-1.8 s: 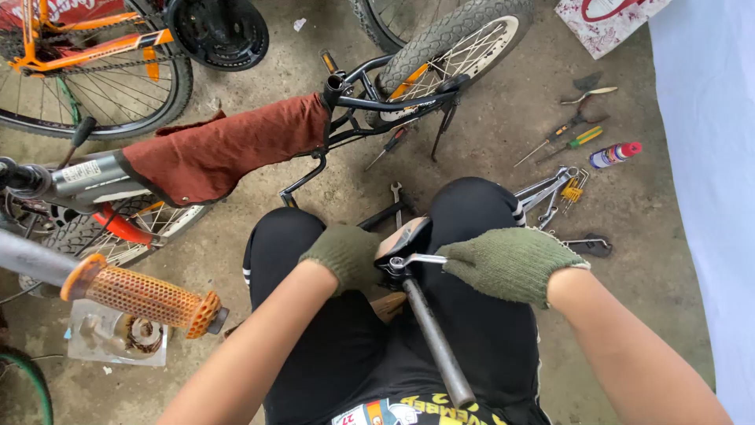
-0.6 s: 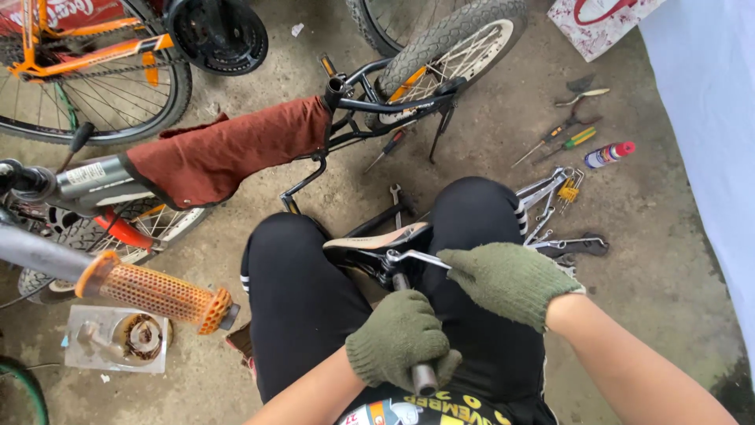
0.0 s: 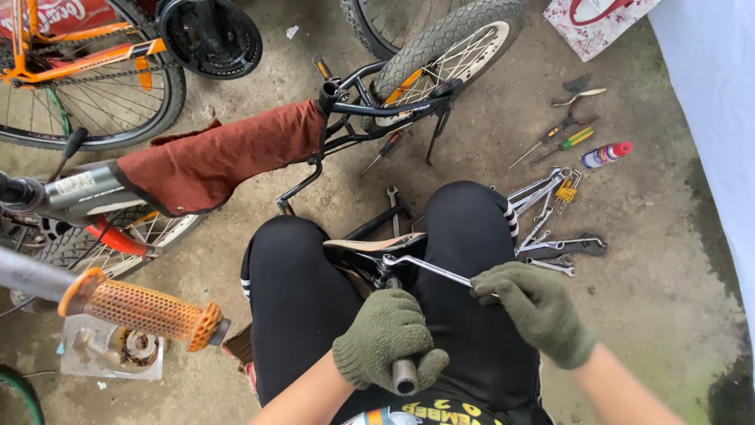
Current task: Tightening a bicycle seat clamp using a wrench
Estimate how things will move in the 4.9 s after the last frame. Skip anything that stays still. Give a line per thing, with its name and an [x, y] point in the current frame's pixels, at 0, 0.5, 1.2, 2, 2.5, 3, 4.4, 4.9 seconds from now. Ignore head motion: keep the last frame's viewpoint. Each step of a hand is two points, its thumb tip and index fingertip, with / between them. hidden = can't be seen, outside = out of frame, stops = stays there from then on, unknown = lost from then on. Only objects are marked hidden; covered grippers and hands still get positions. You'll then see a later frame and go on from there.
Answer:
black bicycle saddle with metal seatpost: [382, 269] [392, 267] [391, 265] [390, 258] [387, 259] [379, 253] [389, 285] [379, 287]
silver offset ring wrench: [446, 274] [460, 269] [458, 277] [454, 265] [439, 261] [404, 269] [458, 245] [452, 265]
left hand: [441, 352]/[421, 357] [457, 386]/[437, 387] [435, 391]/[427, 384] [459, 383]/[426, 381] [446, 385]/[436, 375] [481, 423]/[465, 417] [355, 189]/[347, 214] [375, 187]/[367, 205]
right hand: [496, 287]/[479, 295] [576, 252]/[550, 295] [539, 272]/[530, 327] [525, 241]/[502, 280] [475, 263]/[454, 309] [368, 299]/[371, 329] [459, 208]/[450, 226] [475, 245]/[437, 286]

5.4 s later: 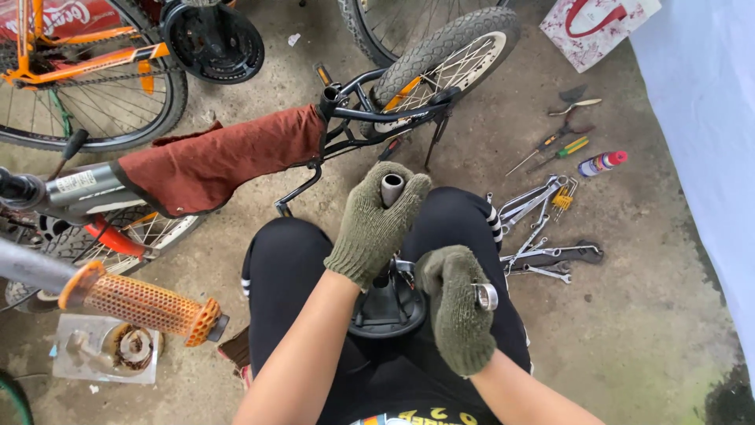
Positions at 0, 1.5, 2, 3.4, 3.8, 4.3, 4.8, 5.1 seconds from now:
black bicycle saddle with metal seatpost: [385, 289] [377, 283] [381, 284] [378, 247] [380, 261] [379, 266] [379, 295] [373, 294]
silver offset ring wrench: [444, 281] [420, 228] [424, 242] [421, 192] [413, 220] [402, 215] [324, 233] [329, 225]
left hand: [428, 178]/[416, 190] [386, 133]/[371, 127] [364, 140]/[366, 183] [361, 174]/[363, 180] [454, 316]/[445, 307] [472, 308]/[464, 307] [410, 269]/[304, 188] [388, 306]/[297, 194]
right hand: [472, 254]/[443, 274] [441, 164]/[425, 153] [491, 180]/[453, 159] [504, 124]/[466, 162] [458, 138]/[438, 142] [417, 175]/[408, 134] [343, 250]/[318, 203] [338, 310]/[335, 192]

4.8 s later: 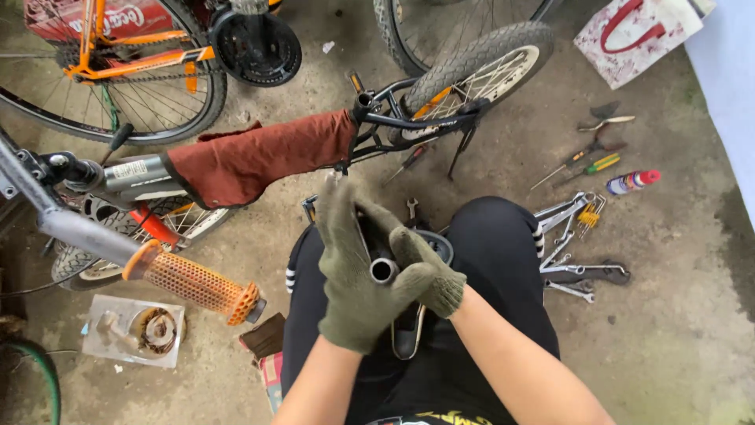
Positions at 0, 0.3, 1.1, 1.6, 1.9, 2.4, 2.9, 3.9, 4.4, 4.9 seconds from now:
black bicycle saddle with metal seatpost: [406, 295] [398, 295] [382, 291] [391, 288] [384, 275] [393, 261] [396, 267] [390, 277] [392, 285] [396, 279]
silver offset ring wrench: [360, 230] [361, 224] [356, 223] [352, 227] [356, 225] [366, 214] [363, 233] [353, 251] [349, 254] [367, 231]
left hand: [439, 271]/[344, 186] [413, 307]/[332, 193] [323, 142]/[329, 185] [307, 151]/[316, 185] [308, 128]/[331, 198] [373, 158]/[359, 189] [361, 196]/[350, 229] [315, 198]/[334, 232] [329, 204]/[329, 246] [364, 198]/[381, 198]
right hand: [374, 249]/[350, 203] [365, 307]/[367, 194] [355, 219]/[361, 202] [386, 174]/[383, 184] [397, 235]/[395, 230] [420, 237]/[413, 233] [431, 229]/[421, 227] [398, 215]/[389, 218] [381, 175]/[376, 199] [384, 216]/[385, 233]

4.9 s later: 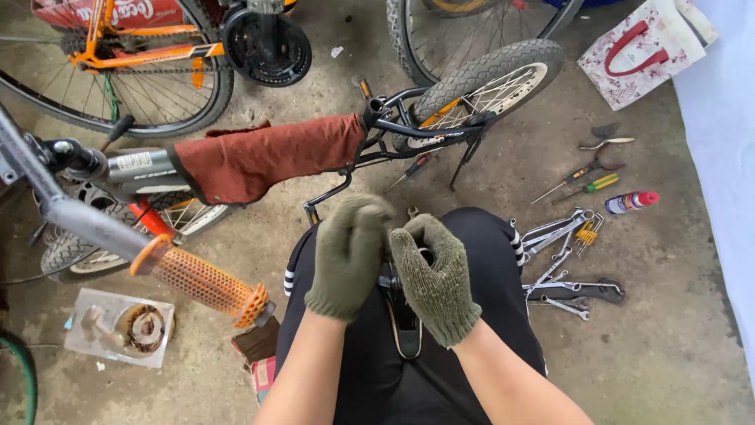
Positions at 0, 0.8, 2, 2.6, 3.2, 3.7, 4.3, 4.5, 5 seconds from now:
black bicycle saddle with metal seatpost: [403, 295] [402, 295] [432, 267] [419, 294] [429, 301] [450, 267] [420, 276] [431, 274] [416, 269]
silver offset ring wrench: [377, 246] [393, 224] [376, 216] [427, 204] [464, 207] [483, 207] [519, 244] [508, 243] [500, 232]
left hand: [376, 213]/[392, 213] [402, 145]/[401, 152] [383, 145]/[376, 153] [439, 221]/[442, 176] [459, 279]/[466, 206] [459, 261]/[493, 206] [384, 133]/[395, 153] [375, 136]/[399, 157] [410, 189]/[417, 212]
right hand: [394, 231]/[394, 248] [408, 233]/[405, 254] [391, 305]/[408, 323] [434, 243]/[429, 255] [440, 194]/[449, 209] [521, 175]/[506, 168] [513, 233]/[511, 232] [505, 215]/[475, 214] [519, 182]/[519, 167]

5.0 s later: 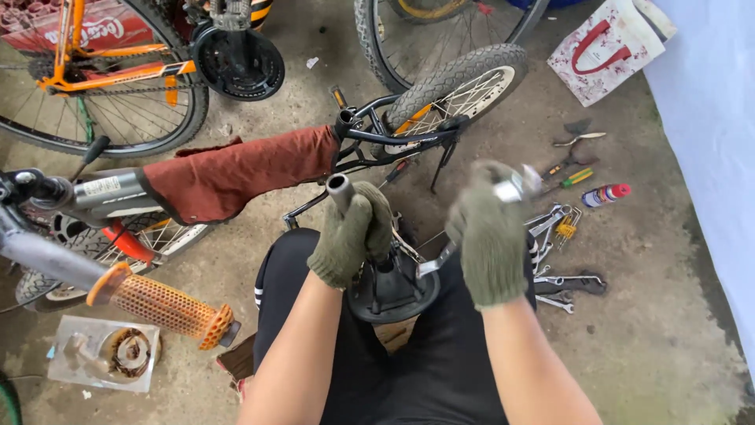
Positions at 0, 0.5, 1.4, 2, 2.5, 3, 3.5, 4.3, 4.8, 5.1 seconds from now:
black bicycle saddle with metal seatpost: [387, 274] [394, 283] [398, 285] [400, 284] [401, 296] [401, 290] [406, 288] [391, 284] [396, 280] [396, 276]
silver offset ring wrench: [466, 233] [435, 198] [435, 209] [423, 194] [413, 189] [426, 211] [451, 297] [452, 293] [476, 229] [458, 211]
left hand: [377, 197]/[386, 219] [396, 226]/[402, 236] [413, 227]/[414, 244] [424, 206]/[415, 199] [424, 189]/[430, 223] [406, 160]/[406, 191] [405, 147]/[413, 179] [376, 165]/[382, 189] [395, 187]/[391, 198] [395, 200]/[390, 197]
right hand: [481, 184]/[479, 169] [432, 129]/[428, 136] [443, 143]/[441, 157] [415, 154]/[407, 166] [440, 127]/[418, 145] [441, 155]/[425, 173] [428, 297]/[435, 317] [444, 294]/[445, 305] [521, 156]/[522, 166] [496, 143]/[504, 128]

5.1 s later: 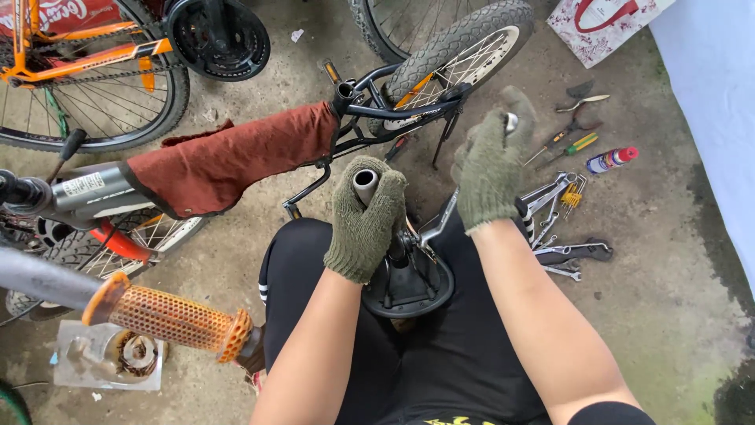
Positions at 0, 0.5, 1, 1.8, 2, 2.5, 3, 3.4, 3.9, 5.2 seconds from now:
silver offset ring wrench: [461, 189] [439, 187] [422, 189] [426, 204] [448, 272] [454, 300] [482, 203] [454, 200] [442, 185] [427, 200]
left hand: [396, 181]/[390, 179] [402, 190]/[398, 190] [408, 202]/[405, 199] [385, 145]/[386, 162] [396, 135]/[388, 164] [382, 134]/[387, 147] [389, 139]/[385, 156] [383, 160]/[388, 167] [389, 182]/[391, 186] [384, 250]/[397, 251]
right hand: [502, 112]/[509, 95] [452, 104]/[449, 103] [420, 116]/[416, 128] [398, 193]/[412, 177] [429, 282]/[444, 287] [433, 333]/[467, 349] [507, 143]/[518, 127] [473, 131]/[475, 123] [446, 109]/[451, 99] [429, 139]/[434, 146]

